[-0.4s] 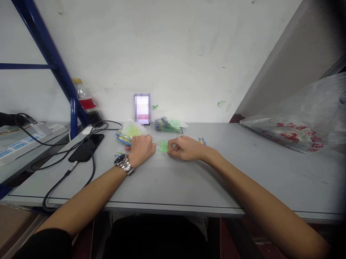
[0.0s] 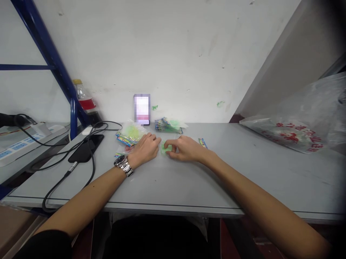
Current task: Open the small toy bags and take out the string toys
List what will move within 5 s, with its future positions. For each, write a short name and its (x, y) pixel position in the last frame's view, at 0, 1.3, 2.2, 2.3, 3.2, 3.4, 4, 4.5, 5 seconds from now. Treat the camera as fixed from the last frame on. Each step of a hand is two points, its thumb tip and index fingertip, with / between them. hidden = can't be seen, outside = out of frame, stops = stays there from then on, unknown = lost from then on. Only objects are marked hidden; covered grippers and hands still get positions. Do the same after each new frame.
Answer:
green sticky string toy: (168, 149) (183, 130) (170, 134) (169, 134) (174, 135) (175, 135) (172, 140) (170, 142) (173, 142)
left hand: (156, 145)/(158, 146) (160, 147)/(162, 149) (169, 140)/(169, 133) (170, 140)/(170, 136) (167, 142)/(166, 146) stops
right hand: (170, 153)/(167, 153) (184, 123)/(183, 125) (173, 129)/(173, 131) (172, 130)/(173, 132) (193, 112)/(196, 117) (191, 114)/(196, 117) (181, 125)/(185, 104) (174, 146)/(172, 142) (177, 138)/(178, 139)

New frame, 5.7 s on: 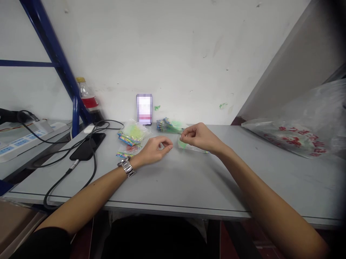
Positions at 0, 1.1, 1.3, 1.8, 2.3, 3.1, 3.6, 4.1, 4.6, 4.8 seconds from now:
left hand: (172, 146)/(172, 148) (174, 145)/(172, 149) (173, 145)/(172, 149) (172, 143)/(172, 147) (154, 142)/(167, 140) (156, 145)/(159, 144) (158, 144)/(160, 137) (162, 146)/(158, 149) (167, 152)/(168, 147) (169, 153)/(168, 143)
right hand: (181, 141)/(183, 144) (177, 142)/(179, 145) (177, 141)/(180, 145) (179, 139)/(181, 142) (180, 141)/(182, 144) (183, 139)/(183, 143) (183, 139)/(183, 142) (183, 139)/(183, 143) (182, 135)/(182, 138) (177, 136)/(177, 140)

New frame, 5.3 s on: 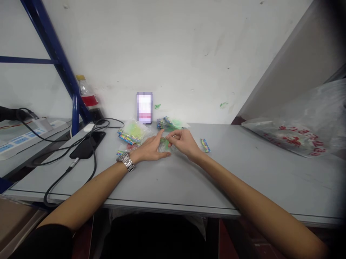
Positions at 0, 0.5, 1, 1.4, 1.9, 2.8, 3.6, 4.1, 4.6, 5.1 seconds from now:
left hand: (172, 155)/(164, 129) (171, 156)/(165, 129) (172, 156)/(164, 128) (171, 156)/(164, 127) (171, 156)/(165, 129) (172, 157)/(164, 127) (171, 156)/(166, 131) (167, 148)/(166, 147) (166, 149)/(164, 152) (165, 148)/(164, 150)
right hand: (167, 139)/(167, 142) (176, 146)/(174, 148) (165, 140)/(167, 143) (170, 145)/(170, 148) (174, 146)/(174, 148) (169, 145)/(172, 147) (172, 146)/(176, 148) (171, 147)/(175, 149) stops

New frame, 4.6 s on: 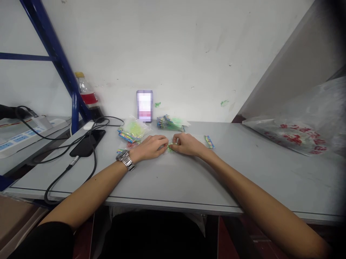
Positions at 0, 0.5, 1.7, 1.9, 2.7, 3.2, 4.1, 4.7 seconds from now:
green sticky string toy: (169, 147) (169, 146) (168, 146) (169, 146) (167, 140) (169, 147) stops
left hand: (167, 147)/(165, 150) (165, 147)/(164, 149) (163, 146)/(161, 148) (163, 146)/(161, 148) (170, 153)/(165, 128) (170, 155)/(166, 129) (172, 149)/(169, 134) (172, 155)/(170, 128)
right hand: (170, 147)/(175, 146) (171, 147)/(175, 146) (172, 146)/(175, 147) (172, 146)/(175, 147) (170, 139)/(170, 141) (177, 146)/(176, 148) (179, 134)/(175, 130) (182, 142)/(164, 133)

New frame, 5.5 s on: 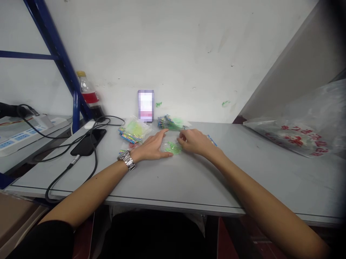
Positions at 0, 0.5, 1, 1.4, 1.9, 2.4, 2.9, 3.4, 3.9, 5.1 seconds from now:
green sticky string toy: (173, 147) (173, 144) (172, 134) (170, 134) (170, 134) (169, 134) (169, 133) (169, 134) (169, 141) (171, 132)
clear plastic wrapping film: (172, 145) (171, 142) (172, 134) (170, 136) (170, 136) (169, 136) (169, 136) (169, 136) (169, 140) (171, 134)
left hand: (174, 156)/(170, 130) (173, 149)/(166, 127) (165, 130)/(165, 131) (162, 132)/(162, 131) (160, 131)/(161, 130) (159, 132)/(161, 131) (166, 136)/(162, 132) (165, 137)/(159, 130) (171, 137)/(167, 139) (172, 137)/(167, 138)
right hand: (181, 138)/(180, 141) (181, 140)/(180, 141) (181, 134)/(183, 130) (177, 134)/(180, 131) (180, 134)/(180, 133) (181, 134)/(178, 134) (172, 136)/(177, 135) (172, 137)/(177, 135) (170, 139)/(172, 134) (172, 134)/(177, 137)

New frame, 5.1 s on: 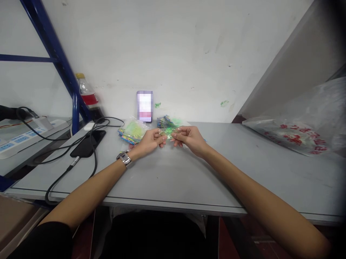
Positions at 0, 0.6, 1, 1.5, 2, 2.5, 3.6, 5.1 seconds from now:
green sticky string toy: (169, 132) (171, 131) (180, 127) (169, 141) (173, 131) (176, 128) (175, 129) hidden
clear plastic wrapping film: (169, 135) (170, 133) (180, 129) (169, 142) (172, 132) (176, 129) (175, 130) hidden
small clear plastic bag: hidden hidden (184, 141) (175, 154) (169, 142) (170, 142) (172, 144) (171, 140)
left hand: (171, 138)/(166, 138) (168, 139)/(165, 137) (164, 139)/(165, 137) (160, 138)/(165, 140) (164, 145)/(160, 147) (165, 144)/(160, 148) (168, 147)/(165, 152) (165, 145)/(165, 126)
right hand: (170, 134)/(175, 138) (172, 132)/(176, 135) (185, 124)/(186, 128) (170, 135)/(173, 139) (175, 130)/(178, 135) (180, 127)/(183, 133) (177, 127)/(181, 133) unknown

